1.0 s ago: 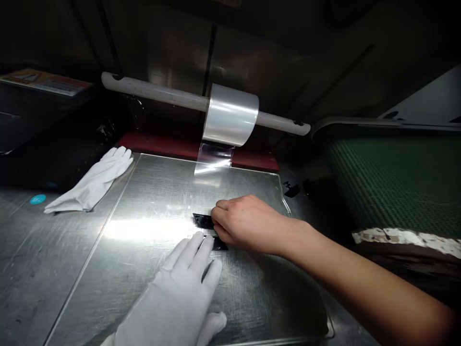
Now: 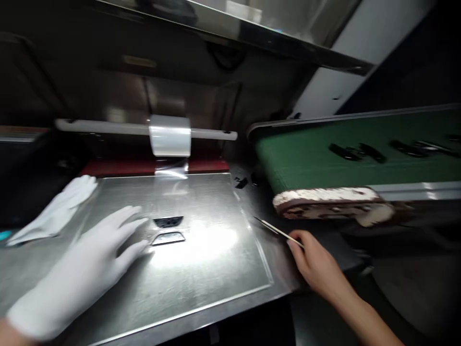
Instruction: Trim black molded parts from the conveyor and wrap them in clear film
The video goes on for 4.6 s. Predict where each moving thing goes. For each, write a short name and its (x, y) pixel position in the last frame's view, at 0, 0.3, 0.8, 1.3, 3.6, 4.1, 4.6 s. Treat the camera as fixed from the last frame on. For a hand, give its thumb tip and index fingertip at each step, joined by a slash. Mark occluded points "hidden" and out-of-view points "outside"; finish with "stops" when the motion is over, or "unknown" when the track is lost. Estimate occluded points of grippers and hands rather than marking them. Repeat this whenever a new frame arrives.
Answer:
black molded part: (168, 238) (168, 238) (168, 238) (168, 238) outside hidden hidden
slim utility knife: (279, 232) (193, 223) (171, 220) (275, 230) hidden hidden (295, 240)
left hand: (147, 245)/(152, 227) (153, 229)/(156, 226) (153, 232)/(156, 223) (160, 236)/(163, 231) outside unknown
right hand: (287, 239)/(286, 238) (213, 228)/(205, 221) (186, 220)/(184, 220) (294, 244)/(287, 232) unknown

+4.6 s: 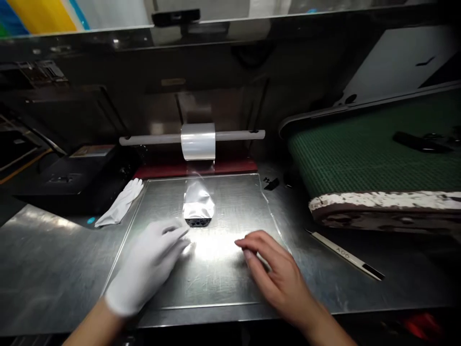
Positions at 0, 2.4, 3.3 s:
black molded part: hidden (235, 311) (213, 343)
right hand: (249, 254)/(235, 245) (253, 299)/(261, 303) (229, 338)/(228, 338)

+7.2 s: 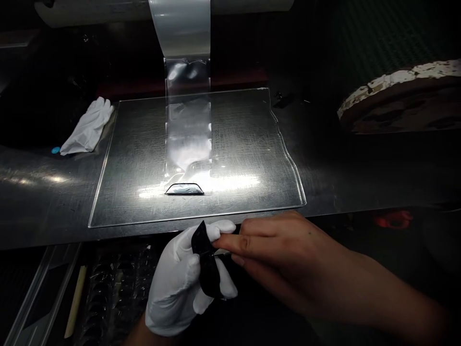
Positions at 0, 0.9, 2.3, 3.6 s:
black molded part: (206, 259) (203, 259) (206, 259) (220, 260)
slim utility knife: (223, 252) (221, 250) (226, 267) (260, 219)
left hand: (200, 247)/(226, 224) (196, 250)/(226, 225) (199, 248)/(224, 228) (231, 253)/(235, 247)
right hand: (242, 258)/(214, 252) (239, 258)/(211, 243) (244, 272)/(215, 258) (250, 232)/(228, 214)

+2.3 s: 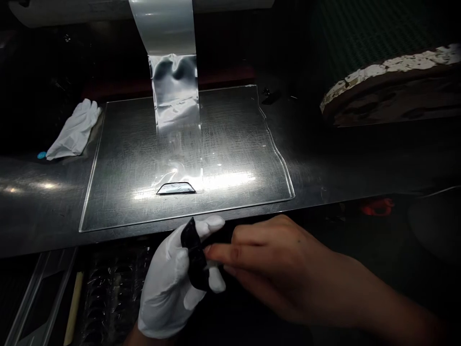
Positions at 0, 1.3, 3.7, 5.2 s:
black molded part: (195, 255) (209, 255) (184, 244) (245, 246)
slim utility knife: (212, 260) (248, 214) (216, 256) (337, 159)
left hand: (188, 244)/(213, 224) (219, 247)/(225, 242) (193, 241)/(178, 222) (222, 228)/(248, 215)
right hand: (233, 264)/(205, 254) (238, 226)/(218, 210) (233, 258)/(236, 264) (332, 193)/(331, 189)

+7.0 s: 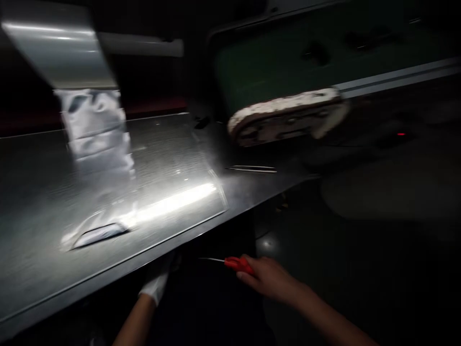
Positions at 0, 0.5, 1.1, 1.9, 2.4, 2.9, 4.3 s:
black molded part: hidden hidden (176, 268) (164, 306) (121, 209) (125, 210) (125, 210)
slim utility knife: (253, 168) (253, 168) (253, 168) (253, 168) (253, 168) (253, 168) (76, 223)
red air blow gun: (238, 265) (317, 213) (279, 204) (279, 204) hidden hidden hidden
right hand: (240, 276)/(242, 273) (305, 209)/(304, 204) (205, 265)/(198, 266) (169, 332)/(173, 331) (118, 206)/(126, 206) (156, 188)/(163, 188) (122, 211)/(92, 213)

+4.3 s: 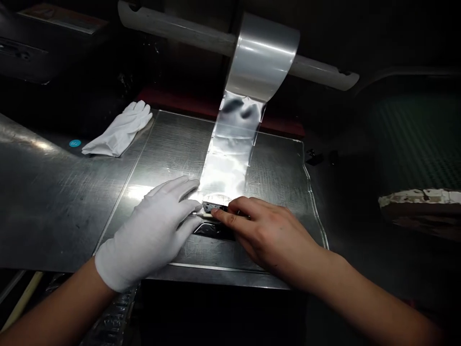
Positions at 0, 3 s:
slim utility knife: (205, 216) (353, 233)
left hand: (202, 215)/(203, 215) (57, 290)/(69, 277)
right hand: (237, 224)/(212, 211) (365, 243)/(362, 230)

